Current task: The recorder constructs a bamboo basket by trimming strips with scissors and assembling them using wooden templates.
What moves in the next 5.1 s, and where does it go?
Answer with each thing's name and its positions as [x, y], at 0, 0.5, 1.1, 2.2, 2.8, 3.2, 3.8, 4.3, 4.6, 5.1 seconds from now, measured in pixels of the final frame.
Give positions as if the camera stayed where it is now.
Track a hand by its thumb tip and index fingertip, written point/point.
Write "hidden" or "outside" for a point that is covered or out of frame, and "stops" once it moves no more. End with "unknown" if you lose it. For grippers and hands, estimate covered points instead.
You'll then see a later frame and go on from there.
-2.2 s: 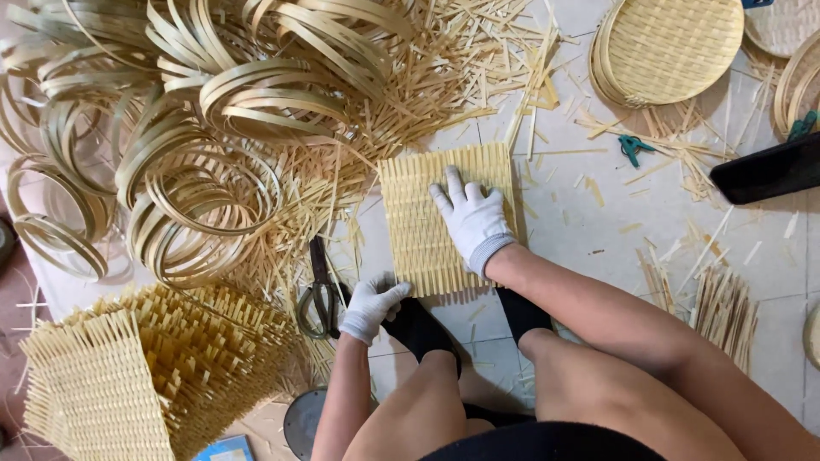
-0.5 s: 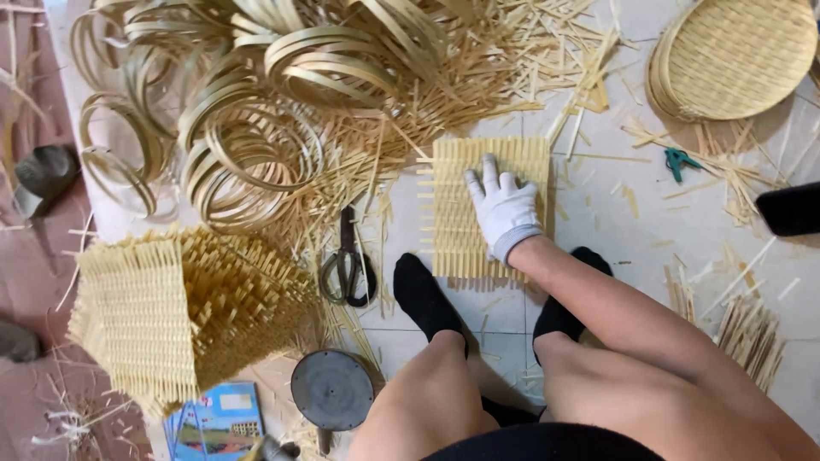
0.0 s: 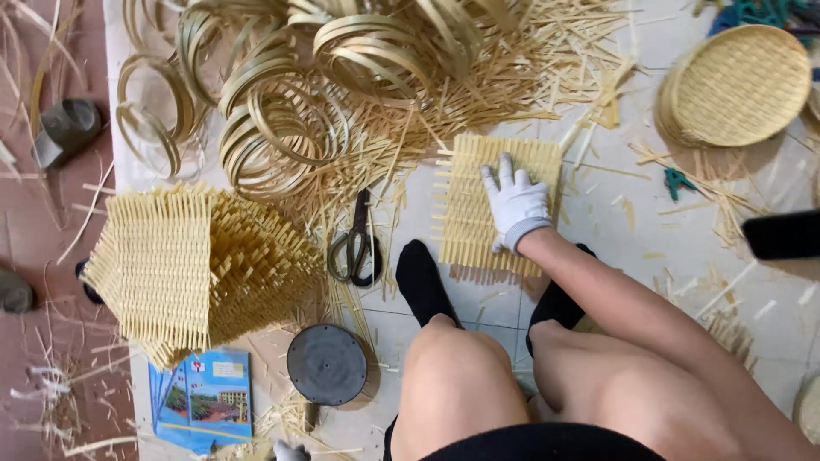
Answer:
woven bamboo mat: [500, 206] [499, 207] [492, 197] [494, 183] [502, 194] [493, 197] stops
right hand: [497, 256]/[486, 166] [501, 256]/[484, 168] [494, 248]/[482, 165] [497, 241]/[506, 182] [476, 174]/[482, 139] [511, 201]/[538, 187] [516, 199]/[540, 189] [503, 209]/[486, 191] [504, 212]/[489, 192] [505, 217]/[488, 194]

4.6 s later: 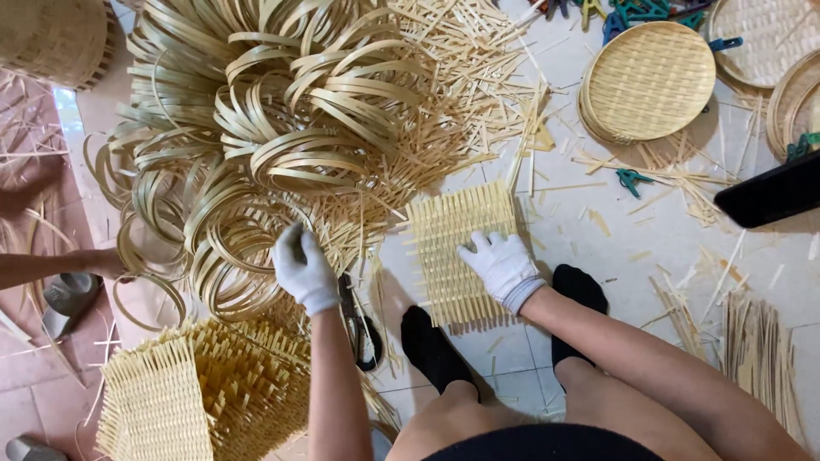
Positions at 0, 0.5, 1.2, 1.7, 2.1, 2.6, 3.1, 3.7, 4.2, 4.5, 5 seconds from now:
bamboo rim hoop: hidden hidden [295, 182] [359, 238] [405, 260] [460, 255] [460, 294] [592, 270] [723, 259] outside [714, 366]
thin bamboo hoop: hidden hidden [291, 181] [359, 238] [399, 270] [244, 243] stops
thin bamboo hoop: hidden hidden [305, 180] [355, 242] [395, 264] [454, 258] [443, 284] [264, 283] hidden hidden hidden
left hand: [306, 231]/[301, 224] [316, 175]/[321, 178] [316, 209]/[324, 216] [378, 295]/[379, 284] [390, 333]/[398, 313] [340, 263]/[331, 247] [403, 298]/[421, 300] [312, 292]/[265, 277] [315, 455]/[289, 430] outside/[292, 460] outside
right hand: [482, 264]/[462, 249] [484, 268]/[462, 251] [481, 267]/[461, 251] [445, 271]/[440, 223] [447, 227]/[445, 214] [504, 222]/[491, 199] [489, 248]/[478, 230] [620, 220]/[613, 197] outside/[814, 216] outside unknown

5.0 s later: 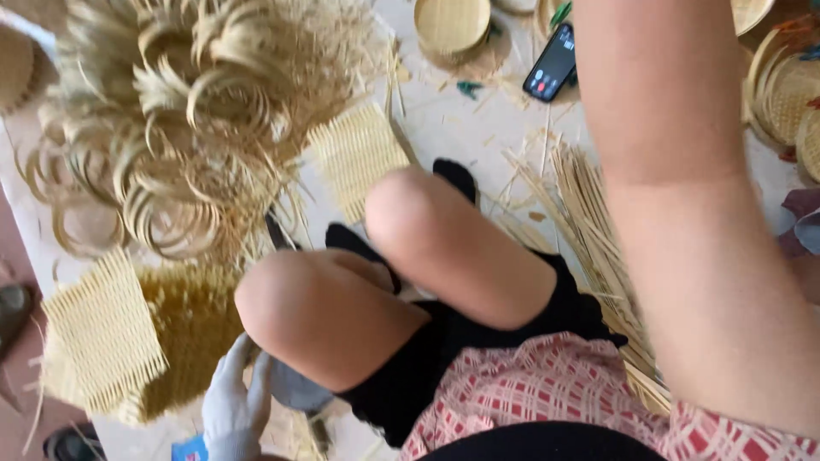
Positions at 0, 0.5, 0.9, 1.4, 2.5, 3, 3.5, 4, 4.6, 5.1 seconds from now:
woven bamboo mat: [359, 156] [359, 156] [359, 156] [359, 156] [359, 156] [359, 156] [336, 204] [339, 211] [317, 178] [333, 203]
bamboo rim hoop: [384, 98] [330, 166] [288, 219] [357, 272] [352, 234] [350, 219] [367, 234] [375, 246] [361, 225] [369, 239]
left hand: [269, 357]/[247, 336] [256, 364]/[242, 346] [272, 319]/[245, 293] [327, 298]/[328, 283] [319, 250]/[310, 242] [319, 235]/[310, 227] [338, 252]/[330, 242] [340, 261]/[334, 247] [334, 215]/[332, 198] [346, 219]/[348, 212]

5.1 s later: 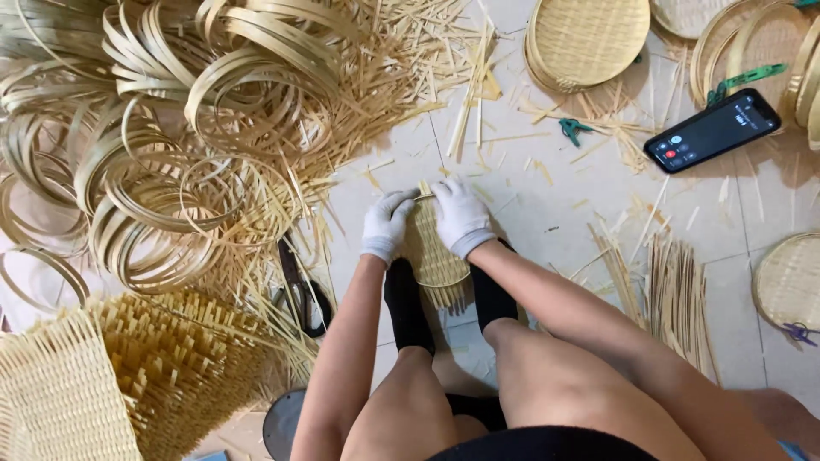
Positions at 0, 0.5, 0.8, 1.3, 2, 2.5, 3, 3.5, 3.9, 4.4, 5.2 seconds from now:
woven bamboo mat: [436, 245] [439, 248] [435, 247] [434, 243] [437, 249] [431, 252] [422, 245] [422, 250] [422, 257] [423, 256] [410, 235]
bamboo rim hoop: [436, 241] [435, 236] [432, 235] [431, 234] [436, 238] [436, 247] [428, 243] [426, 240] [429, 247] [432, 247] [421, 227]
left hand: [410, 201]/[415, 190] [409, 194]/[411, 187] [409, 189]/[411, 185] [387, 226]/[386, 214] [419, 261]/[416, 260] [440, 286]/[434, 304] [396, 210]/[397, 211] [397, 212]/[398, 214] [394, 216]/[397, 215] [387, 225]/[380, 214] [379, 236]/[363, 217]
right hand: [434, 199]/[431, 186] [419, 183]/[429, 187] [419, 179]/[422, 183] [395, 193]/[399, 185] [381, 207]/[384, 191] [371, 231]/[396, 231] [467, 208]/[466, 200] [426, 199]/[420, 195] [408, 195]/[415, 201] [410, 200]/[419, 209] [425, 177]/[428, 192]

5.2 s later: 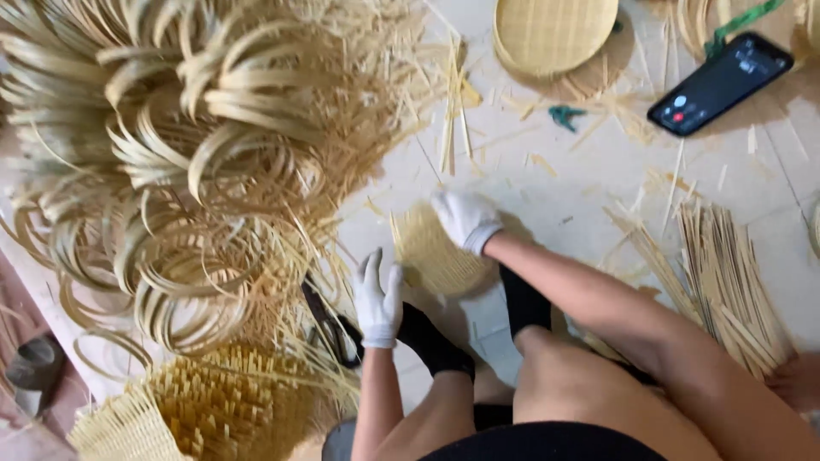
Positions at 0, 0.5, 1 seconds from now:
woven bamboo mat: [438, 250] [422, 211] [425, 201]
bamboo rim hoop: [438, 250] [420, 211] [422, 199]
left hand: [398, 268]/[380, 251] [411, 237]/[384, 208] [409, 225]/[396, 209]
right hand: [432, 201]/[440, 213] [431, 225]/[414, 200] [445, 196]/[444, 177]

